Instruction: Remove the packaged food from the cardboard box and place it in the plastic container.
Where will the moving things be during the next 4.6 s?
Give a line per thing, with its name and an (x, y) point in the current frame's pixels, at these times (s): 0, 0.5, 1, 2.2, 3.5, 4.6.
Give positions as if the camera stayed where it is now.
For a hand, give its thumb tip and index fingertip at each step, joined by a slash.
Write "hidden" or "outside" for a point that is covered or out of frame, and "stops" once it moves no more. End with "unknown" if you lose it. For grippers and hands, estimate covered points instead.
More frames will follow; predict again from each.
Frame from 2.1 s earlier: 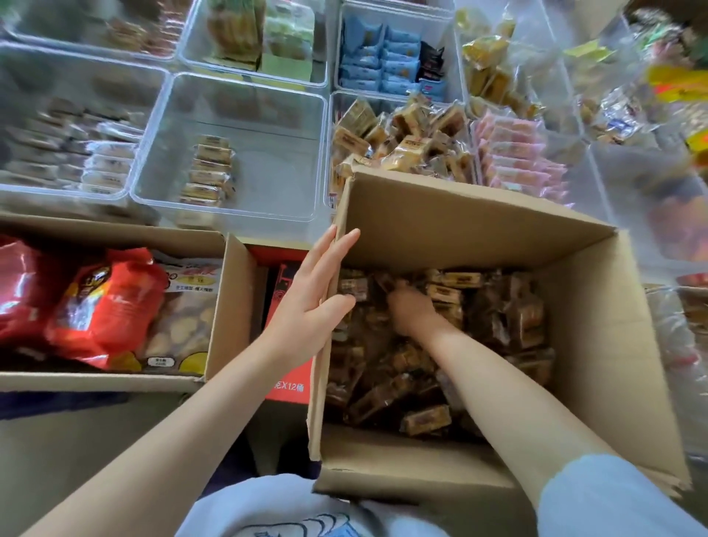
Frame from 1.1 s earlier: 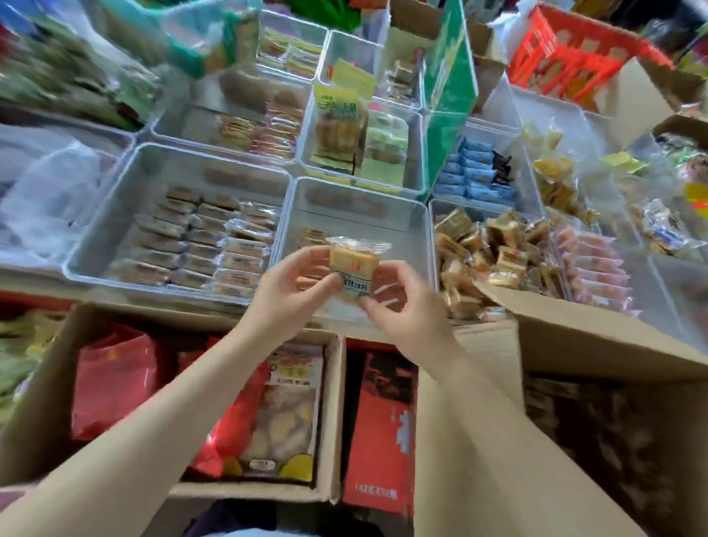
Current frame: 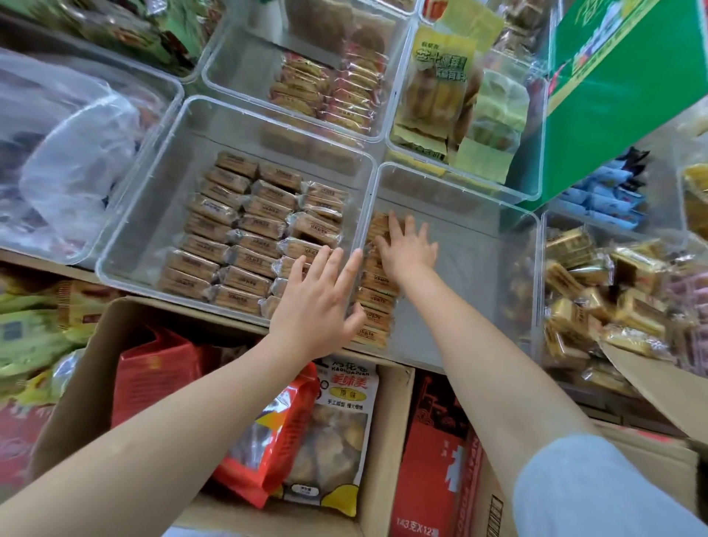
cardboard box flap: (619, 471) (619, 471) outside outside stops
yellow wrapped cake with green label: (382, 224) (395, 217) stops
brown wrapped cake: hidden hidden hidden (639, 504) (313, 198) (324, 201)
left hand: (357, 302)/(352, 250) (445, 371)/(429, 315) outside/(666, 507) outside (239, 300)/(233, 293) (467, 494)/(465, 453)
right hand: (379, 236)/(394, 210) (690, 451)/(649, 432) (615, 489)/(603, 483) outside/(640, 533) (328, 202)/(327, 189) outside/(691, 484)

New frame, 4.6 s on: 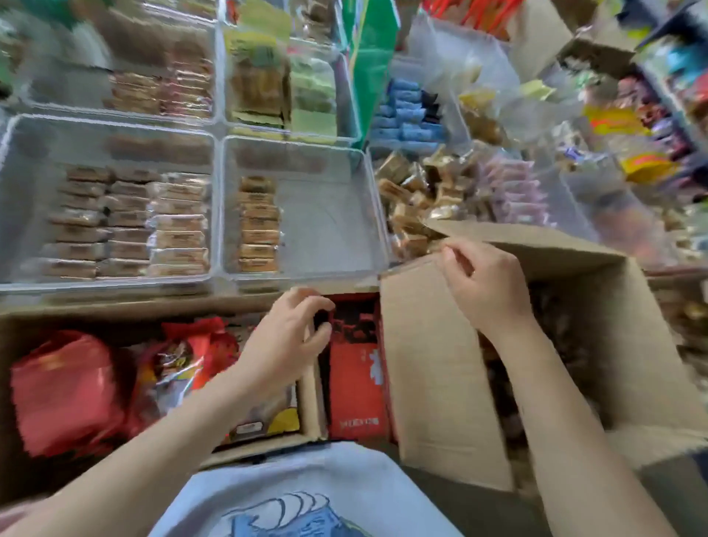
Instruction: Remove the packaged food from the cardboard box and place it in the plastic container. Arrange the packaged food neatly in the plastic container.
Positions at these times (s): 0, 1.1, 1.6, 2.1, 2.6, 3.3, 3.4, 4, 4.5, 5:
cardboard box flap: (440, 371) (455, 371) (437, 372) (437, 372) (437, 372) (437, 372) (437, 372) (437, 372) (453, 359) (449, 358)
yellow wrapped cake with green label: hidden (470, 366) (521, 278) (328, 240) (288, 168) (296, 273) (295, 273) (306, 270) hidden hidden
left hand: (328, 324)/(330, 308) (481, 343)/(481, 302) (490, 285)/(481, 263) (301, 234)/(297, 215) (237, 236)/(213, 200) (236, 248)/(214, 208) (236, 247)/(214, 207) (271, 253)/(258, 218) (494, 376)/(489, 336) (487, 369)/(490, 331)
right hand: (450, 251)/(442, 251) (468, 359)/(463, 354) (515, 296)/(491, 264) (338, 238)/(333, 224) (300, 174)/(303, 168) (293, 276)/(296, 270) (289, 274)/(293, 270) (380, 213)/(378, 219) (487, 360)/(479, 364) (470, 423)/(452, 404)

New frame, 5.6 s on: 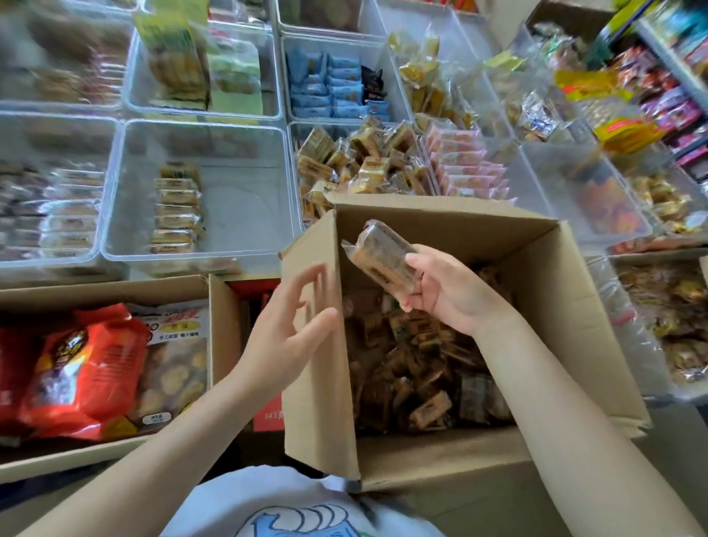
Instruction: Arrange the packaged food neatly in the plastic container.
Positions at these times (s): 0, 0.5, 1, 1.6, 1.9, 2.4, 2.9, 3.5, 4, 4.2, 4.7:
cardboard box flap: (317, 349) (299, 280) (299, 280) (299, 280) (299, 280) (299, 280) (310, 321) (322, 328) (314, 355) stops
brown wrapped cake: (384, 259) (172, 244) outside (71, 164) (59, 167) (80, 166) stops
yellow wrapped cake with green label: hidden hidden hidden hidden hidden hidden hidden (412, 396) (393, 295) (337, 289) (159, 284)
left hand: (335, 306)/(331, 261) (139, 224)/(149, 217) outside outside outside (11, 269)/(22, 259) (390, 443)/(399, 386) (388, 423)/(396, 385) (370, 354)/(364, 319) (324, 324)/(310, 290) (108, 290)/(123, 255)
right hand: (401, 256)/(382, 261) (201, 221)/(186, 250) outside (79, 160)/(73, 150) (46, 180)/(73, 154) (88, 195)/(89, 206) (398, 349)/(398, 346) (421, 400)/(408, 381) (412, 310)/(383, 297) (345, 315)/(326, 290) (144, 290)/(135, 263)

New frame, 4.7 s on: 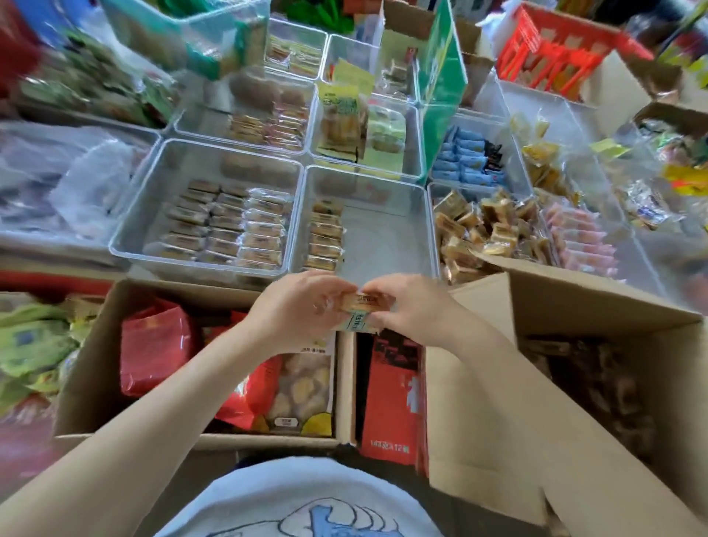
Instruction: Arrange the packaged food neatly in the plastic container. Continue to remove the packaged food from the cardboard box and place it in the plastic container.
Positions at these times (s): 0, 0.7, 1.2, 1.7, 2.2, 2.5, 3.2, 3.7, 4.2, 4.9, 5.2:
cardboard box flap: (481, 399) (481, 399) (481, 399) (481, 399) (517, 399) (533, 403) (581, 408) (416, 275) stops
yellow wrapped cake with green label: (363, 310) (364, 266) (350, 281) (358, 276) stops
brown wrapped cake: hidden hidden hidden hidden hidden hidden (502, 366) (406, 263) (255, 185) (259, 191) (278, 184)
left hand: (344, 310)/(357, 285) (308, 275)/(299, 254) (311, 275)/(299, 249) (440, 327)/(438, 302) (537, 391)/(513, 329) (527, 392)/(515, 336) (545, 393)/(509, 339) (361, 302)/(353, 289) (226, 251)/(213, 235) (230, 256)/(215, 243) (229, 251)/(218, 241)
right hand: (367, 315)/(357, 291) (371, 266)/(368, 257) (345, 275)/(353, 273) (524, 306)/(508, 306) (551, 363)/(541, 362) (497, 370)/(490, 364) (510, 356)/(504, 350) (413, 269)/(426, 265) (263, 191)/(272, 183) (257, 202)/(262, 186) (304, 220)/(302, 229)

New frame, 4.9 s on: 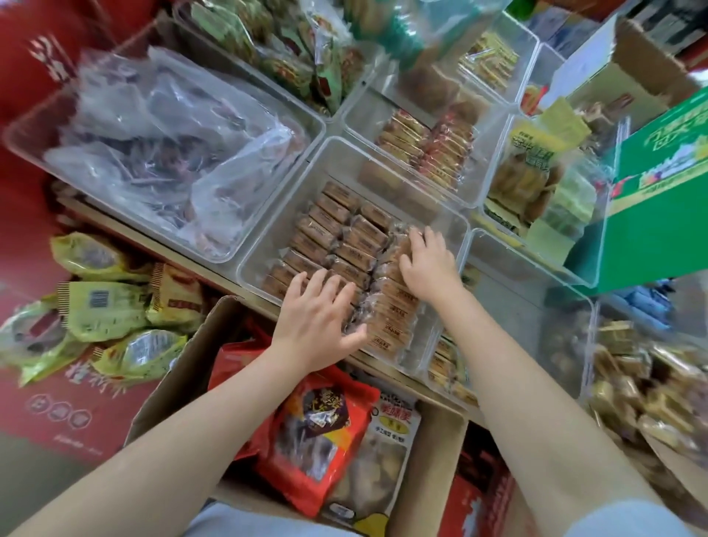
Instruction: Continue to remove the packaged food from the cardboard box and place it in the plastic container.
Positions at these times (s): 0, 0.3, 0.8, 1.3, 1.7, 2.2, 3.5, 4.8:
brown wrapped cake: (405, 235) (432, 235) stops
yellow wrapped cake with green label: hidden hidden hidden hidden hidden outside (492, 375) (480, 368)
left hand: (361, 325)/(342, 289) (365, 323)/(350, 294) outside outside outside outside (465, 362)/(452, 311) (464, 366)/(452, 314)
right hand: (404, 255)/(412, 230) (499, 362)/(487, 365) outside outside (571, 517)/(562, 494) outside/(604, 536) (504, 376)/(493, 362) (474, 376)/(475, 352)

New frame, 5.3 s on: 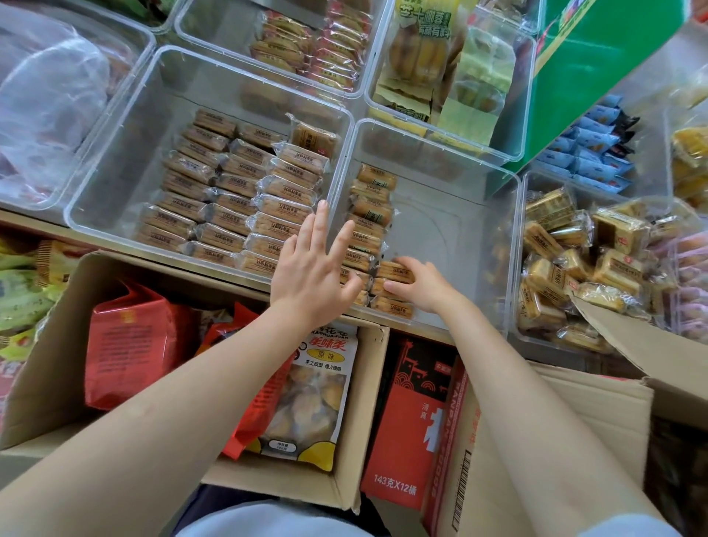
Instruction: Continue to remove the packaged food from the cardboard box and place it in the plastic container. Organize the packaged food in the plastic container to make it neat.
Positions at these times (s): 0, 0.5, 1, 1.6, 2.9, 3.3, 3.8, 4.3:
cardboard box flap: (575, 443) (575, 443) outside outside (553, 474) (553, 474) (553, 474) outside
yellow wrapped cake with green label: hidden hidden (562, 458) (528, 444) (421, 243) (395, 260) hidden hidden
left hand: (356, 269)/(345, 216) (506, 372)/(491, 313) outside/(638, 438) outside/(647, 440) (340, 283)/(318, 236) (342, 285)/(318, 236) (353, 300)/(326, 249) outside/(621, 443)
right hand: (385, 280)/(395, 256) (706, 387)/(682, 399) (575, 447)/(565, 442) (525, 434)/(531, 396) (427, 250)/(431, 236) (404, 257)/(406, 249) (541, 338)/(519, 331) (609, 478)/(605, 483)

